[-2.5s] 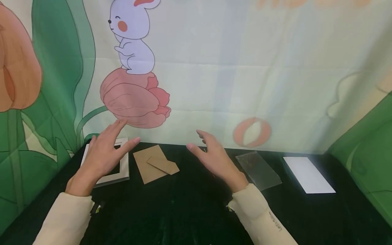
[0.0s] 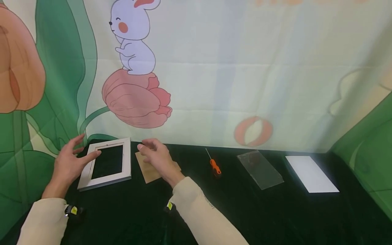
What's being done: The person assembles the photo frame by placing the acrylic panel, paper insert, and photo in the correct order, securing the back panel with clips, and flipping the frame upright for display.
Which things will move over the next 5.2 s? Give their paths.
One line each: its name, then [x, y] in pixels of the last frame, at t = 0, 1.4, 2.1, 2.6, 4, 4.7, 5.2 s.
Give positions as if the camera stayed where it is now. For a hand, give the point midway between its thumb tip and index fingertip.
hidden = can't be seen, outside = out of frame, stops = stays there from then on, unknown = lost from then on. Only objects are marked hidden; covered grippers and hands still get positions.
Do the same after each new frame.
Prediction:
white photo frame: [107, 162] [107, 162] [107, 162] [106, 162] [112, 155] [119, 146] [124, 140]
left hand: [99, 140] [95, 154] [94, 159] [92, 158] [101, 148] [104, 140] [109, 133]
right hand: [145, 142] [135, 160] [134, 163] [132, 164] [141, 149] [148, 140] [153, 135]

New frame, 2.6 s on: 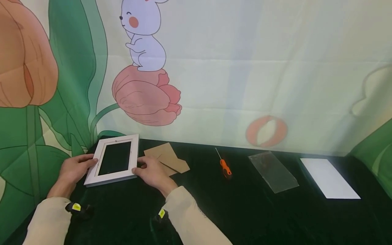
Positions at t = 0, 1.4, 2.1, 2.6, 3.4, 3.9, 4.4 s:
white photo frame: [115, 159] [121, 153] [128, 143] [133, 137] [172, 142] [194, 149] [212, 163]
left hand: [102, 154] [111, 145] [114, 137] [118, 130] [152, 135] [173, 140] [190, 151]
right hand: [141, 162] [149, 147] [156, 138] [162, 133] [196, 135] [217, 143] [235, 154]

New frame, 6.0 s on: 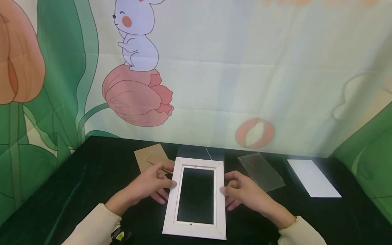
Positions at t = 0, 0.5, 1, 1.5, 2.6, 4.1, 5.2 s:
white photo frame: [197, 196] [196, 202] [199, 211] [202, 214] [204, 214] stops
left hand: [177, 172] [177, 176] [180, 183] [183, 186] [184, 188] [186, 185] [186, 184]
right hand: [219, 178] [219, 182] [222, 189] [224, 192] [226, 193] [227, 187] [244, 161]

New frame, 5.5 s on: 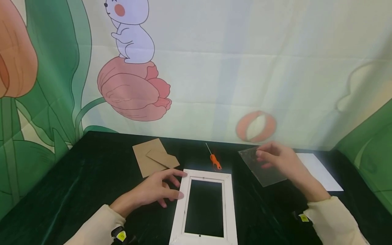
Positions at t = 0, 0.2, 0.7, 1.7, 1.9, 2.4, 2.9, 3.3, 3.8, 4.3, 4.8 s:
right hand: [253, 149] [259, 145] [275, 140] [286, 145] [287, 146] [286, 153] [283, 156] [281, 155] [272, 159] [268, 165] [270, 167]

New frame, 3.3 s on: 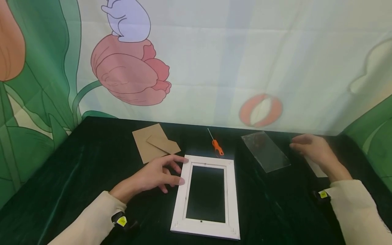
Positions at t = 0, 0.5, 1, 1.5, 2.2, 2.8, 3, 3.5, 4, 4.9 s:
clear acrylic panel: [266, 151] [266, 151] [265, 152] [264, 152] [266, 149] [261, 140] [258, 140] [246, 143] [236, 147] [214, 158]
right hand: [284, 140] [275, 144] [271, 150] [272, 152] [274, 146] [272, 137] [268, 137] [255, 143] [246, 149] [227, 159]

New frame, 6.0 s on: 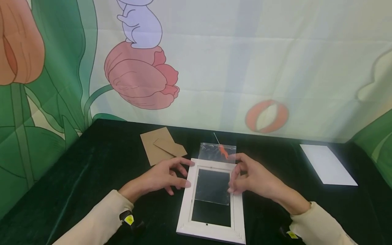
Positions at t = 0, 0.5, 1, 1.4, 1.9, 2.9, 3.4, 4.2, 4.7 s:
clear acrylic panel: [216, 173] [216, 174] [215, 180] [214, 185] [212, 192] [212, 194] [212, 195] stops
right hand: [226, 168] [227, 159] [227, 161] [228, 162] [227, 167] [227, 166] [226, 168] [225, 172] [226, 171]

